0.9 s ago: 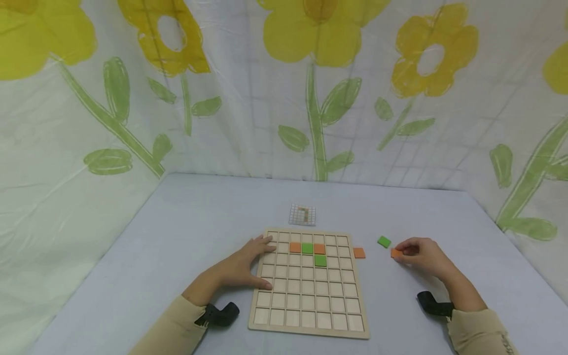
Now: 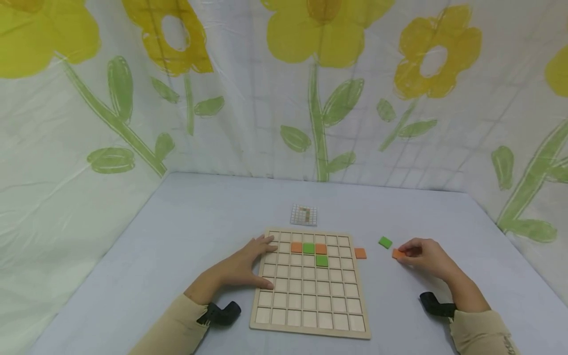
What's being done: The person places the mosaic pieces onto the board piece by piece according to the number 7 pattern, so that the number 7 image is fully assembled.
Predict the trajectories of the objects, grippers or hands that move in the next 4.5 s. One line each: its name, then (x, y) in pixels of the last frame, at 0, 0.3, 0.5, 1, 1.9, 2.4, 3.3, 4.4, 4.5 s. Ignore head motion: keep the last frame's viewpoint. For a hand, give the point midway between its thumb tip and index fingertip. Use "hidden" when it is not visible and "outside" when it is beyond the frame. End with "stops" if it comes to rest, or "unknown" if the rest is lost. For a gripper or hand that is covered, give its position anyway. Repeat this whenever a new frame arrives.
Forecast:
orange square mosaic tile: (399, 254) (397, 252) (393, 249) (377, 251) (343, 261) (326, 261) (321, 270) stops
right hand: (395, 257) (393, 254) (389, 252) (374, 254) (339, 264) (322, 264) (318, 273) (325, 265) (330, 259)

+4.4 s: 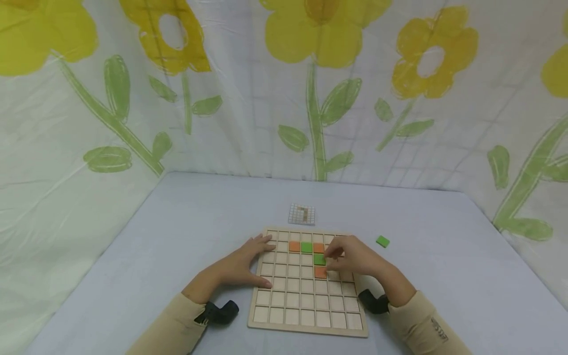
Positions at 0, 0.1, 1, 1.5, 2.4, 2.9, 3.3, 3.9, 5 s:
green square mosaic tile: (382, 241) (382, 241) (382, 241) (382, 240) (383, 243) (380, 244) (368, 244) (349, 253) (325, 276)
right hand: (323, 264) (328, 258) (378, 235) (379, 242) (381, 246) (379, 247) (366, 247) (348, 254) (321, 279)

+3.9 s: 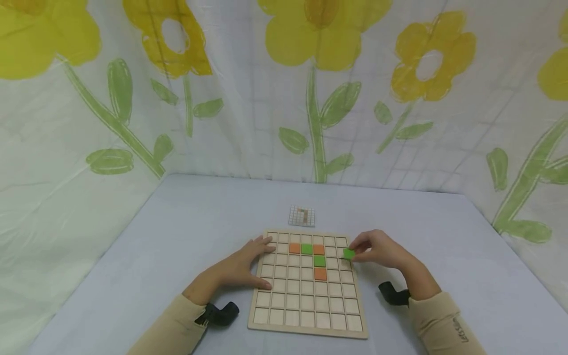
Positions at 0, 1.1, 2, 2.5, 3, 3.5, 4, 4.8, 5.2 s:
green square mosaic tile: (349, 254) (325, 277) (320, 286) stops
orange square mosaic tile: (358, 254) (358, 254) (358, 254) (358, 254) (358, 254) (358, 254) (358, 253) (360, 258) (351, 264)
right hand: (348, 255) (321, 280) (316, 289) (316, 289) (335, 266) (353, 253) (356, 255) (358, 259) (349, 266)

